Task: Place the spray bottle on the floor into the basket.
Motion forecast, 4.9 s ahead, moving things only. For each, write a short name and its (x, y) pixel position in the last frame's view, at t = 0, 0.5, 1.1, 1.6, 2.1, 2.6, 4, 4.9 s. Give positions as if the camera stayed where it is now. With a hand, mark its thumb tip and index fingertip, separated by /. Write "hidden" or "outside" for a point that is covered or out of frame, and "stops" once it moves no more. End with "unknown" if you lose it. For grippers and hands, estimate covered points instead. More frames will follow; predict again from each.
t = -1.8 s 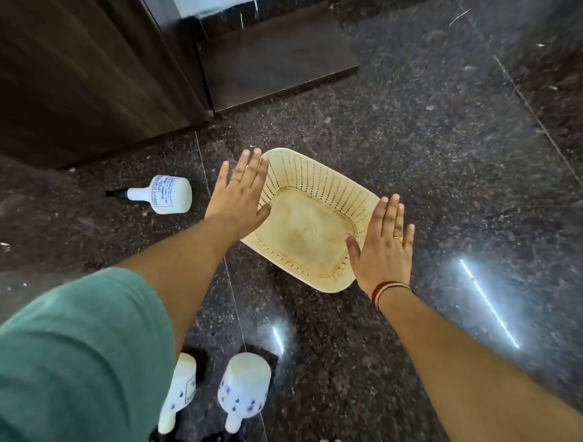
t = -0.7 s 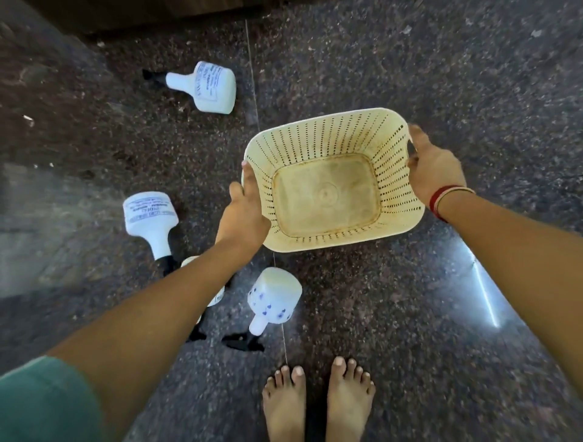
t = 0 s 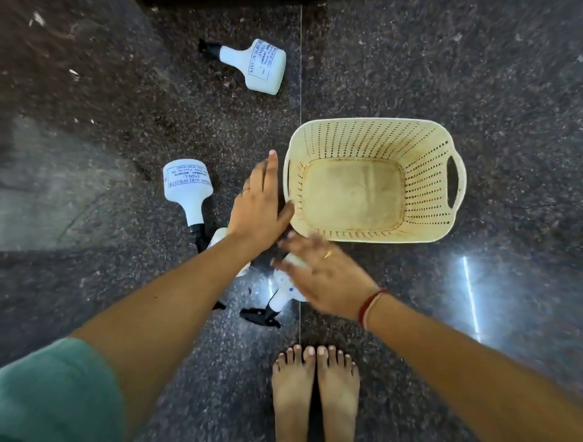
white spray bottle with blue pattern: (288, 283) (292, 272) (288, 283) (260, 230) (303, 168) (402, 185) (327, 200) (323, 201)
left hand: (292, 200)/(272, 151) (276, 227)/(263, 182) (263, 235)/(249, 199) (236, 127)/(209, 85) (332, 76)/(310, 76) (433, 151)/(422, 166) (352, 186)/(316, 160) (239, 295)/(219, 277)
right hand: (299, 278)/(277, 252) (284, 282)/(273, 267) (277, 304)/(278, 283) (243, 240)/(254, 221) (297, 174)/(315, 155) (390, 197)/(410, 169) (363, 206)/(370, 181) (236, 262)/(200, 242)

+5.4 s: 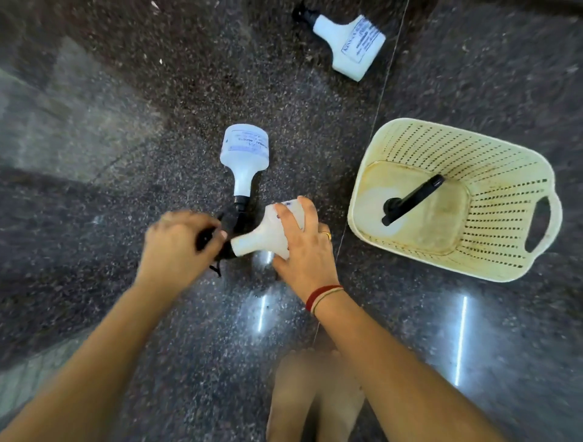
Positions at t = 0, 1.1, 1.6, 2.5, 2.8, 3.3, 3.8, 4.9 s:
white spray bottle with blue pattern: (273, 231) (545, 203) (472, 234) (452, 233) (451, 232) (444, 233) stops
white spray bottle with text label: (244, 156) (244, 156) (244, 156) (244, 156) (244, 156) (244, 156) (239, 156) (457, 76)
left hand: (223, 232)/(218, 230) (522, 221)/(536, 199) (483, 229)/(483, 217) (409, 192)/(389, 193) (412, 199)/(391, 200) (326, 163)/(295, 142) (247, 207)/(234, 210) (303, 325)/(300, 316)
right hand: (278, 256)/(276, 206) (535, 204)/outside (508, 197)/(491, 219) (479, 223)/(497, 221) (476, 221)/(498, 216) (396, 180)/(435, 142) (276, 209)/(285, 173) (383, 299)/(389, 278)

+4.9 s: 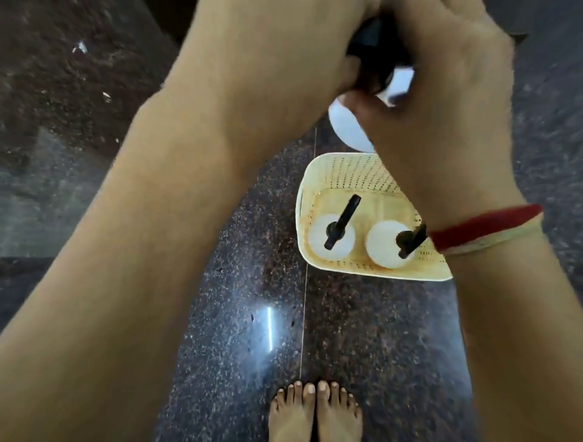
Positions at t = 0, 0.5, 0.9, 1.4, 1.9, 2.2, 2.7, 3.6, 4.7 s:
white spray bottle with text label: (366, 109) (378, 152) (391, 200) (368, 190) (350, 197) (349, 197) (340, 199) stops
white spray bottle with text label: (276, 99) (276, 99) (276, 99) (276, 99) (276, 99) (276, 99) (276, 99) (269, 108) (488, 110)

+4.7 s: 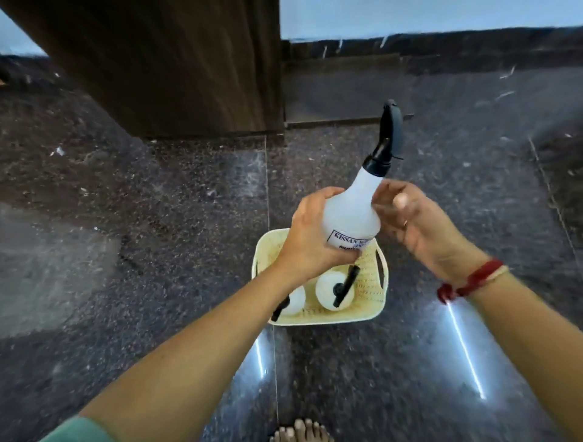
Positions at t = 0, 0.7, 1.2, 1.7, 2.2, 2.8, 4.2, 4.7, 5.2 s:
white spray bottle with text label: (353, 214) (364, 234) (351, 240) (338, 249) (335, 252) stops
left hand: (357, 253)/(340, 192) (358, 266)/(355, 216) (316, 250)/(291, 233) (292, 250)/(287, 252) (295, 250)/(291, 249) (307, 288)/(274, 262) (300, 244)/(293, 253) (301, 243)/(289, 252) (277, 272)/(236, 264)
right hand: (384, 195)/(371, 185) (389, 200)/(398, 203) (367, 228)/(371, 231) (341, 235)/(345, 239) (339, 240)/(344, 246) (336, 254)/(361, 261) (339, 238)/(347, 237) (341, 241)/(350, 239) (363, 259)/(399, 246)

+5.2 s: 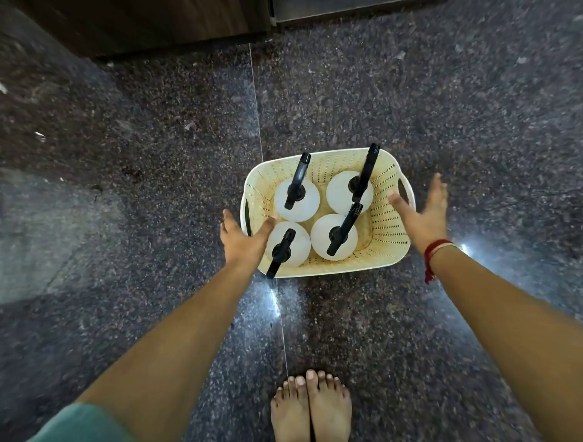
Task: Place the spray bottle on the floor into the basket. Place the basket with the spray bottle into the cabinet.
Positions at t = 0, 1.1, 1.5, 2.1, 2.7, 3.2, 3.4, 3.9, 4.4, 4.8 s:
cream plastic basket: (325, 214) (329, 215) (409, 129) outside outside outside outside outside outside outside
white spray bottle with blue pattern: (287, 246) (281, 250) (286, 172) outside outside outside outside outside outside (194, 44)
white spray bottle with blue pattern: (334, 236) (342, 239) hidden hidden hidden outside outside outside outside outside
white spray bottle with text label: (297, 197) (295, 195) (340, 78) outside outside outside outside outside outside outside
white spray bottle with text label: (352, 190) (360, 191) (469, 97) outside outside outside outside outside outside outside
dark wooden cabinet door: (155, 24) (155, 24) (155, 24) (155, 24) (155, 24) (155, 24) (155, 24) outside outside outside
left hand: (275, 216)/(225, 210) (243, 223)/(239, 220) (220, 94)/(227, 109) outside outside outside outside outside outside outside
right hand: (385, 193)/(432, 175) (411, 239)/(403, 224) (559, 223)/(527, 193) outside outside outside outside outside outside (373, 6)/(367, 1)

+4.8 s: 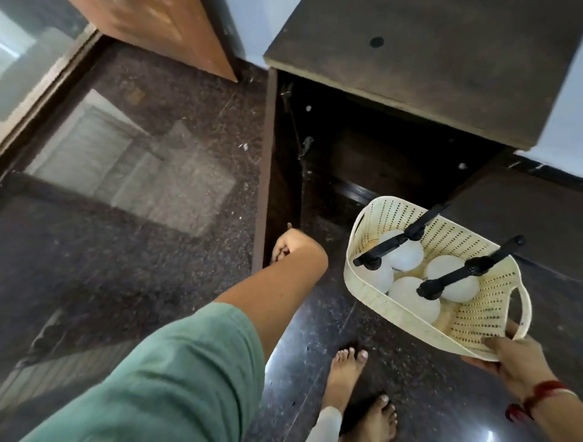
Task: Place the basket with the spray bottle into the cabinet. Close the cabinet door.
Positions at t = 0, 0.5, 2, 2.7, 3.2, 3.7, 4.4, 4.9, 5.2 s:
cream plastic basket: (434, 278) (372, 245) (367, 175) (376, 154) (388, 130) (391, 127) (373, 128) stops
white spray bottle with blue pattern: (373, 272) (321, 245) (330, 178) (342, 157) (356, 130) (358, 127) (349, 128) hidden hidden
white spray bottle with blue pattern: (417, 298) (363, 265) (360, 191) (369, 169) (383, 141) (386, 137) (375, 139) hidden hidden
white spray bottle with text label: (404, 247) (346, 222) (352, 162) (362, 142) (376, 119) (378, 115) (365, 121) hidden hidden
white spray bottle with text label: (456, 276) (392, 240) (382, 174) (391, 155) (404, 129) (406, 126) (392, 133) hidden hidden
dark wooden cabinet door: (278, 182) (237, 186) (256, 119) (256, 119) (256, 119) (256, 119) (256, 119) (202, 170) (210, 165)
left hand: (289, 254)/(295, 217) (223, 228)/(236, 188) (318, 159)/(321, 161) (328, 139)/(331, 139) (342, 112)/(344, 112) (345, 107)/(348, 108) (304, 173)/(306, 177) (218, 158)/(220, 156) (168, 157)/(157, 151)
right hand: (480, 342)/(482, 321) (417, 296)/(416, 279) (400, 217)/(400, 209) (408, 190)/(407, 183) (417, 156)/(417, 151) (423, 148)/(426, 146) (359, 172)/(378, 167) (213, 127)/(216, 103) (179, 128)/(180, 107)

